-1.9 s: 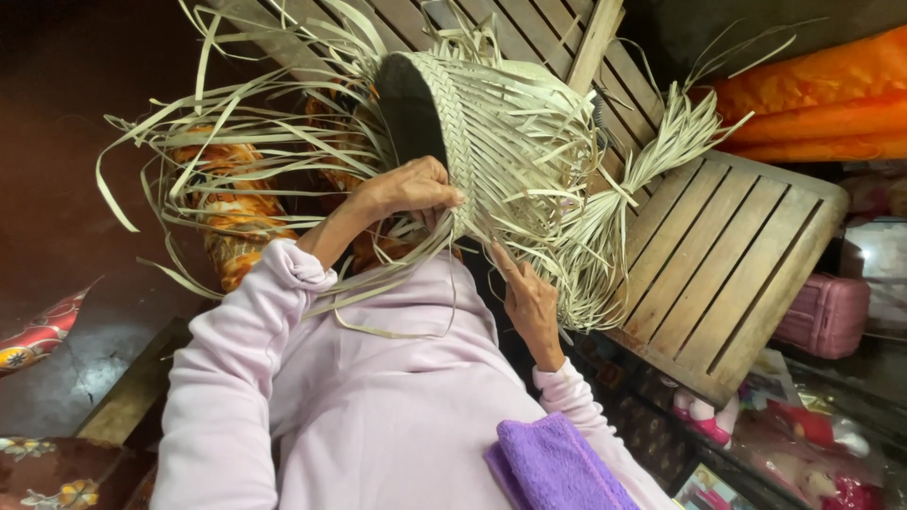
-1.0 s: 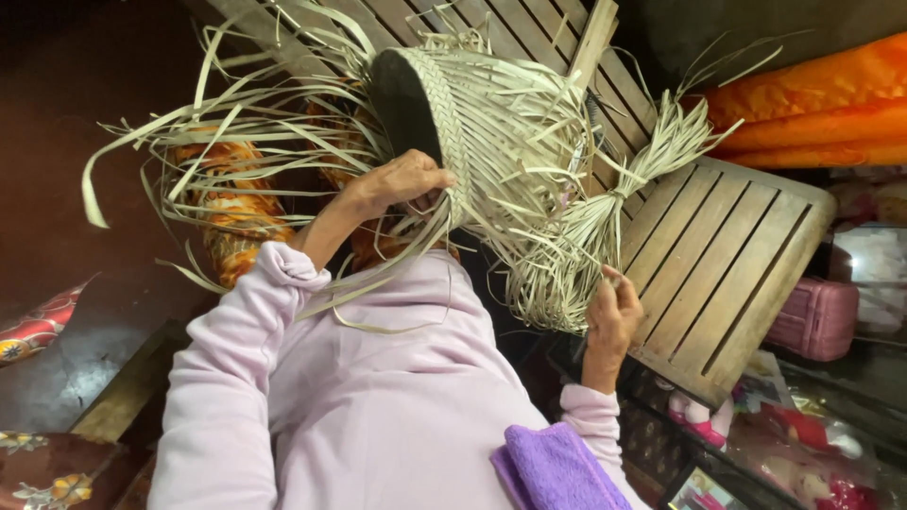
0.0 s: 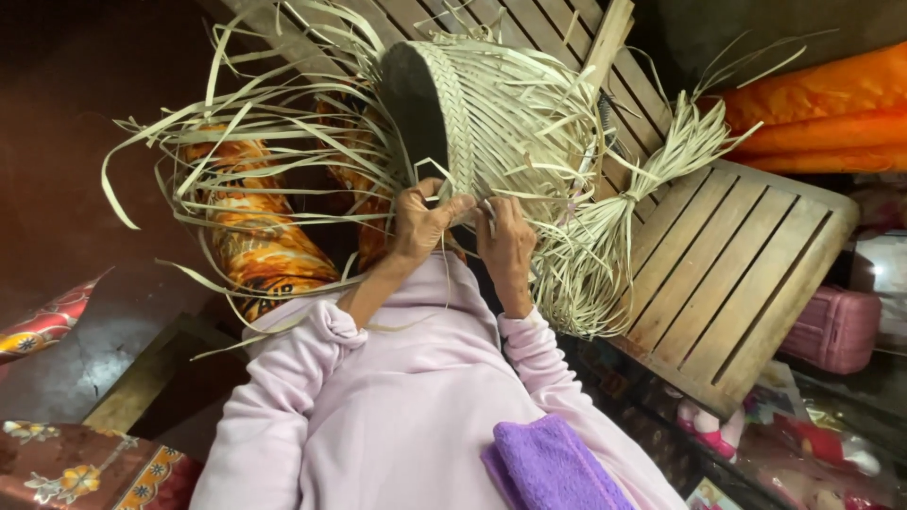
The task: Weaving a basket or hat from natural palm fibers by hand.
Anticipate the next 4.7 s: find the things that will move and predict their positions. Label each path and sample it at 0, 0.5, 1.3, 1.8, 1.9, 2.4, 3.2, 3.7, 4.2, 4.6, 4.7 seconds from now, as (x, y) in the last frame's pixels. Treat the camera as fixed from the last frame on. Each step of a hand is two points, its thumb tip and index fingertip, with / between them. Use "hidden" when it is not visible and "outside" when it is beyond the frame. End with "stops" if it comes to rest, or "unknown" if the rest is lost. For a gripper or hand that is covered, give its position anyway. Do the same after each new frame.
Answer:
partly woven palm-fiber basket: (479, 127) (476, 127) (472, 122) (475, 123) (477, 124) (482, 126) (481, 151) (425, 195) (450, 190) (433, 209) (432, 213)
left hand: (478, 196)/(466, 191) (465, 189)/(453, 187) (460, 181)/(449, 186) (460, 178)/(450, 183) (460, 180)/(451, 183) (458, 176)/(451, 185) (448, 180)/(442, 210) (405, 248)/(408, 270) (405, 251)/(398, 289) (428, 278)/(423, 319) (424, 279)/(419, 321)
right hand: (477, 210)/(485, 205) (478, 209)/(487, 208) (494, 229)/(494, 228) (519, 257)/(521, 254) (520, 262)/(523, 259) (534, 287)/(534, 290) (521, 315)/(512, 285) (510, 330)/(480, 305) (499, 319)/(470, 295) (471, 308)/(463, 291) (470, 306)/(461, 290)

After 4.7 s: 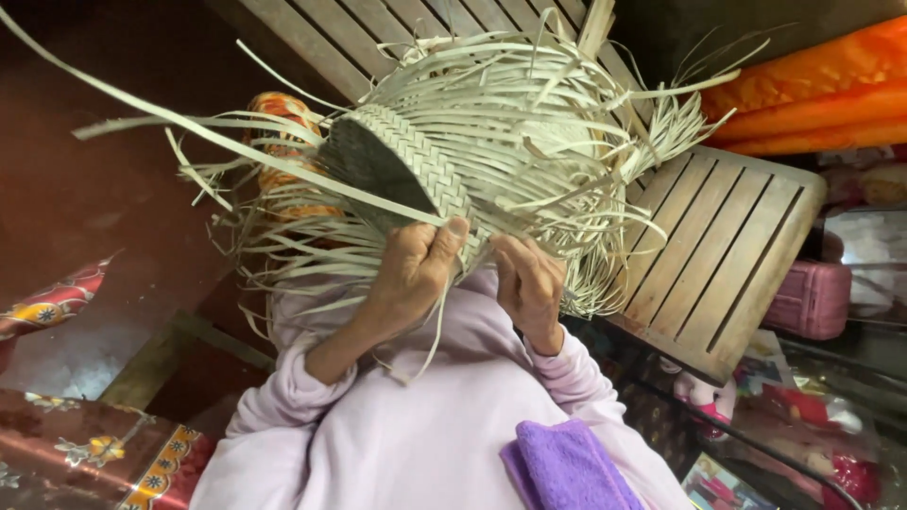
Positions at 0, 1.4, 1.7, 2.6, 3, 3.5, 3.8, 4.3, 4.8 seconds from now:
partly woven palm-fiber basket: (461, 159) (471, 159) (466, 156) (458, 157) (465, 146) (468, 138) stops
left hand: (455, 222)/(449, 267) (213, 351)/(147, 379) (453, 272)/(466, 266) (227, 345)/(246, 338) (449, 235)/(449, 235) (449, 227)/(450, 227) (446, 219)/(448, 219) (446, 220)/(447, 220) (456, 214)/(451, 216)
right hand: (497, 251)/(490, 234) (488, 250)/(481, 239) (487, 252)/(482, 240) (471, 266)/(428, 247) (484, 252)/(466, 223) (487, 239)/(491, 236) (486, 234)/(488, 234) (485, 236)/(487, 236) (480, 236)/(476, 230)

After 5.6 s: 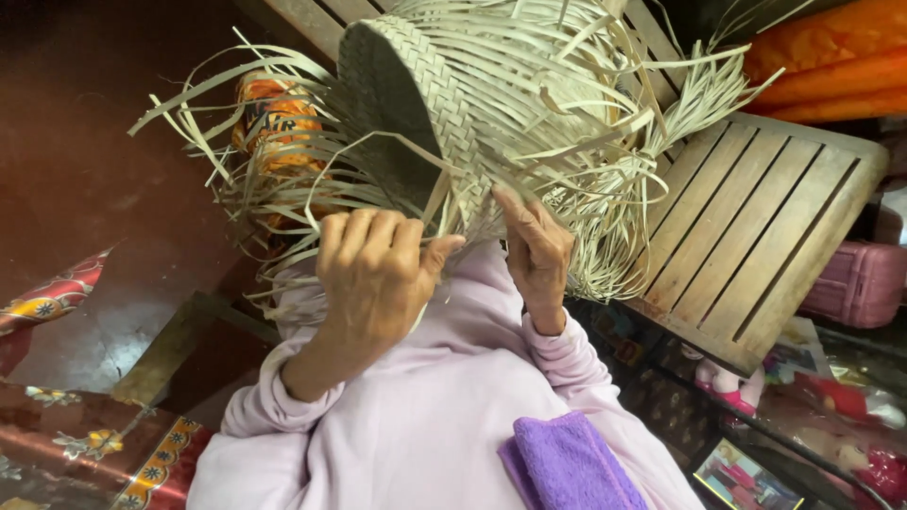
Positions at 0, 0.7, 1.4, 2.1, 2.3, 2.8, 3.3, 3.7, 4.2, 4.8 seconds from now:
partly woven palm-fiber basket: (475, 96) (466, 104) (449, 89) (454, 104) (453, 104) (451, 102) (451, 103) (454, 102) stops
thin metal weaving tool: hidden hidden hidden (495, 221) (494, 218) (500, 228) (487, 243) (497, 237) (508, 231) (525, 229)
left hand: (461, 243)/(415, 241) (474, 203)/(457, 215) (417, 172)/(410, 188) (458, 195)/(440, 212) (450, 202)/(440, 190) (448, 202)/(439, 194) (450, 205)/(443, 200) (452, 203)/(446, 201) (454, 204)/(445, 217) (445, 189)/(429, 219)
right hand: (512, 214)/(492, 195) (502, 223)/(476, 201) (588, 270)/(581, 239) (480, 215)/(489, 201) (477, 210)/(484, 199) (492, 218)/(489, 213) (483, 222)/(473, 206) (472, 218)/(474, 197) (479, 211)/(479, 203) (533, 229)/(531, 227)

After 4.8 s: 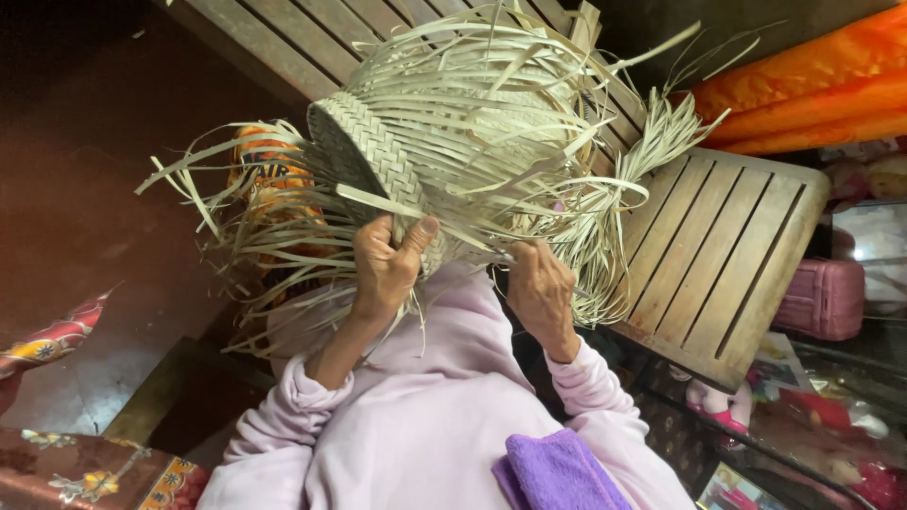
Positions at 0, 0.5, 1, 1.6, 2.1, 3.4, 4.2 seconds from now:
partly woven palm-fiber basket: (442, 146) (442, 144) (446, 143) (444, 145) (460, 128) (465, 133) (458, 130)
thin metal weaving tool: (507, 256) hidden hidden hidden (571, 244) (585, 236) (559, 237)
left hand: (432, 222)/(418, 251) (434, 221)/(424, 243) (429, 221)/(419, 238) (409, 206)/(412, 238) (444, 191)/(443, 224) (461, 194)/(457, 233) (452, 194)/(449, 232)
right hand: (514, 256)/(512, 255) (559, 266)/(563, 265) (581, 271)/(583, 272) (643, 246)/(629, 241) (529, 236)/(502, 218) (546, 229)/(517, 215) (533, 234)/(505, 217)

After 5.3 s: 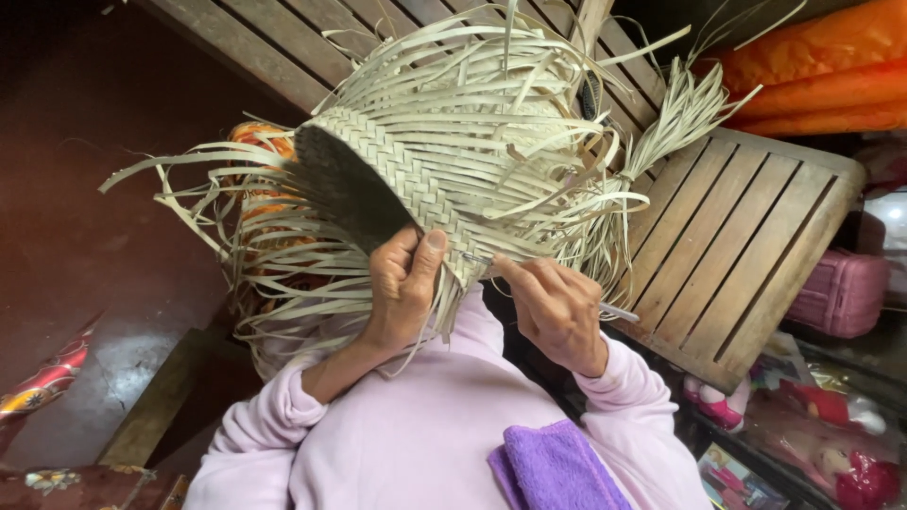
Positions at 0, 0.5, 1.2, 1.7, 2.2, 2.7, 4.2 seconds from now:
partly woven palm-fiber basket: (439, 160) (439, 159) (434, 153) (434, 154) (435, 154) (440, 147) (448, 142)
thin metal weaving tool: (550, 288) (552, 291) (520, 273) (511, 269) (512, 264) (516, 254) (520, 246)
left hand: (437, 227)/(438, 264) (439, 236)/(436, 273) (432, 227)/(432, 265) (444, 247)/(444, 268) (428, 255)/(427, 274) (445, 361)/(437, 356) (350, 244)/(355, 264)
right hand: (521, 276)/(496, 262) (513, 286)/(489, 266) (506, 267)/(478, 252) (490, 260)/(476, 258) (483, 254)/(473, 254) (487, 242)/(481, 242) (487, 231)/(483, 229)

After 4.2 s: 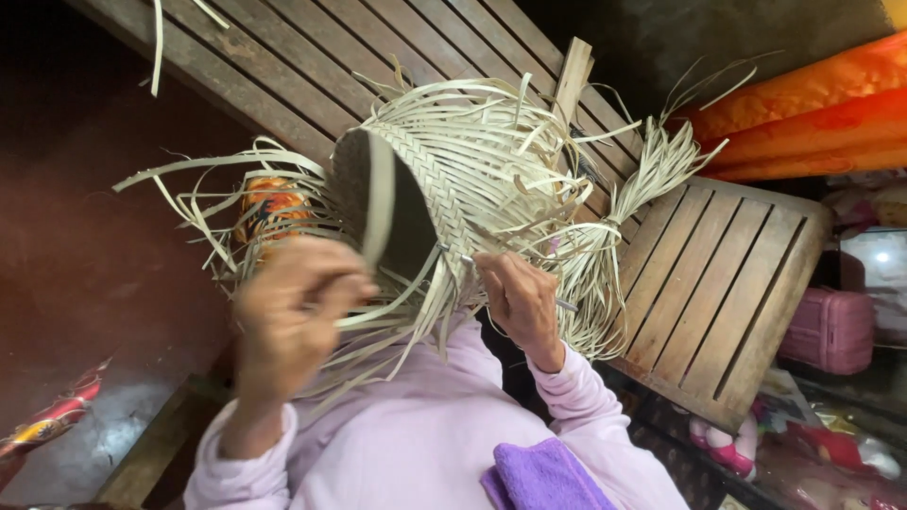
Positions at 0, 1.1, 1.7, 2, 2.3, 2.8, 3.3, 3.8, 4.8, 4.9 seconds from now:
thin metal weaving tool: (513, 279) (507, 286) (506, 286) (504, 288) (493, 277) (501, 277) (500, 281) hidden hidden hidden
left hand: (362, 271)/(365, 289) (406, 273)/(414, 278) (421, 257)/(422, 262) (428, 260)/(430, 266) (422, 266)/(425, 264) (424, 262)/(428, 258) (429, 263)/(429, 257) (436, 259)/(429, 258) (448, 283)/(444, 289) (438, 272)/(423, 297)
right hand: (482, 266)/(479, 265) (472, 269)/(455, 237) (468, 270)/(449, 238) (466, 275)/(452, 247) (466, 272)/(456, 244) (477, 274)/(470, 247) (473, 278)/(465, 250) (468, 280)/(459, 271) (480, 298)/(458, 288) (480, 300)/(458, 291)

